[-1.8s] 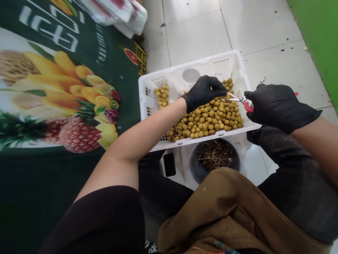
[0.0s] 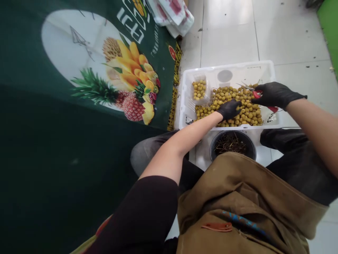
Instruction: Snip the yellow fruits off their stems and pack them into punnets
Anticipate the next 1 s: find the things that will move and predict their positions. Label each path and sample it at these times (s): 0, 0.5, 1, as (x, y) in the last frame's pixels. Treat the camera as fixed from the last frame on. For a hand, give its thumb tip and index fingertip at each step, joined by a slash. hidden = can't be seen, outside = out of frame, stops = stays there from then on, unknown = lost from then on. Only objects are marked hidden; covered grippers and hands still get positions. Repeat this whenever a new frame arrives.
red-handled snips: (256, 93) (252, 96) (242, 96)
handful of yellow fruits: (237, 108) (210, 96) (201, 87)
left hand: (239, 111)/(240, 109) (212, 70)/(220, 92) (202, 81)/(202, 86)
right hand: (252, 102)/(254, 95) (240, 105)/(242, 100) (236, 102)/(236, 101)

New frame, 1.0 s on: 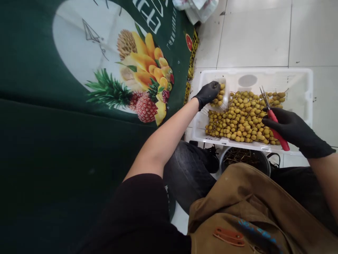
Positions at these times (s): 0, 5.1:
clear plastic punnet: (220, 95) (244, 103)
left hand: (222, 84)/(221, 89) (231, 101)/(229, 94)
right hand: (262, 121)/(261, 116) (268, 120)/(268, 113)

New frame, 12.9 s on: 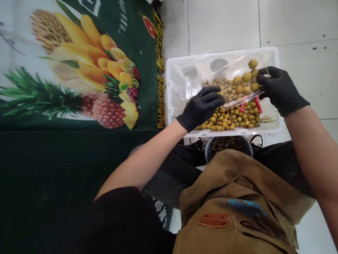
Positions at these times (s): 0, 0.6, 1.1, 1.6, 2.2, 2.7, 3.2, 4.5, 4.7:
clear plastic punnet: (240, 83) (255, 83) (252, 84) (253, 89) (257, 75) (254, 77) (258, 80) (238, 98) (237, 97)
handful of yellow fruits: (247, 80) (245, 93) (242, 93) (246, 98) (255, 82) (251, 84) (255, 86) hidden hidden
handful of yellow fruits: hidden (227, 117) (231, 122) (217, 91) (246, 70) (245, 72) (249, 75) hidden hidden
left hand: (218, 103)/(224, 102) (229, 129)/(227, 113) (231, 127)/(232, 122) (222, 76)/(227, 85) (221, 91)/(223, 85) unknown
right hand: (251, 78)/(252, 76) (274, 84)/(272, 79) (268, 84)/(267, 82) (268, 91)/(268, 88) (265, 92)/(274, 77) (271, 87)/(274, 76) (271, 88)/(275, 79) (243, 103)/(243, 96) (244, 103)/(245, 96)

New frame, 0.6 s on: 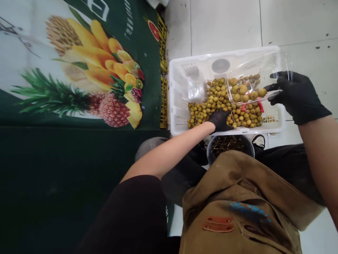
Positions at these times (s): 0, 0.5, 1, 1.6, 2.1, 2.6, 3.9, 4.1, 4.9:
clear plastic punnet: (256, 82) (253, 83) (254, 87) (257, 74) (255, 76) (259, 79) (239, 96) (238, 96) (243, 92)
handful of yellow fruits: (246, 92) (243, 92) (247, 97) (256, 81) (252, 83) (256, 85) hidden hidden hidden
handful of yellow fruits: (228, 117) (232, 121) (218, 90) (247, 68) (246, 70) (249, 74) hidden hidden hidden
left hand: (231, 129)/(229, 113) (232, 126)/(234, 122) (223, 75)/(228, 84) (222, 91)/(224, 85) unknown
right hand: (275, 82)/(272, 78) (269, 82)/(268, 80) (269, 89)/(269, 86) (266, 91)/(275, 75) (272, 86)/(274, 74) (272, 87)/(276, 77) (244, 102)/(245, 95) (245, 102)/(246, 95) (253, 98)/(254, 92)

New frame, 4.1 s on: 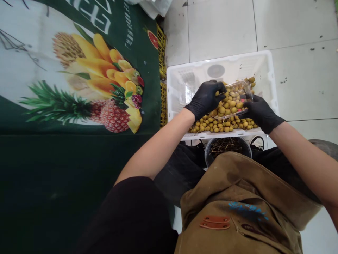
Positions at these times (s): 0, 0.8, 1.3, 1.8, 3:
clear plastic punnet: (232, 99) (237, 95) (241, 96) (235, 103) (253, 80)
left hand: (222, 96)/(224, 93) (239, 104)/(232, 109) (234, 111)/(233, 124) (213, 79)/(224, 99) (209, 122)/(209, 116)
right hand: (239, 105)/(240, 98) (246, 101)/(248, 95) (251, 103)/(253, 96) (245, 107)/(247, 101) (255, 104)/(258, 100)

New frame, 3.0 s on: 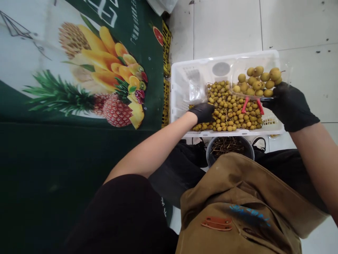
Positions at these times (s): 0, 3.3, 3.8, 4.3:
clear plastic punnet: (259, 80) (250, 85) stops
left hand: (211, 121)/(212, 115) (222, 124)/(221, 110) (222, 117)/(222, 113) (216, 104)/(217, 102)
right hand: (260, 104)/(263, 100) (254, 106)/(257, 103) unknown

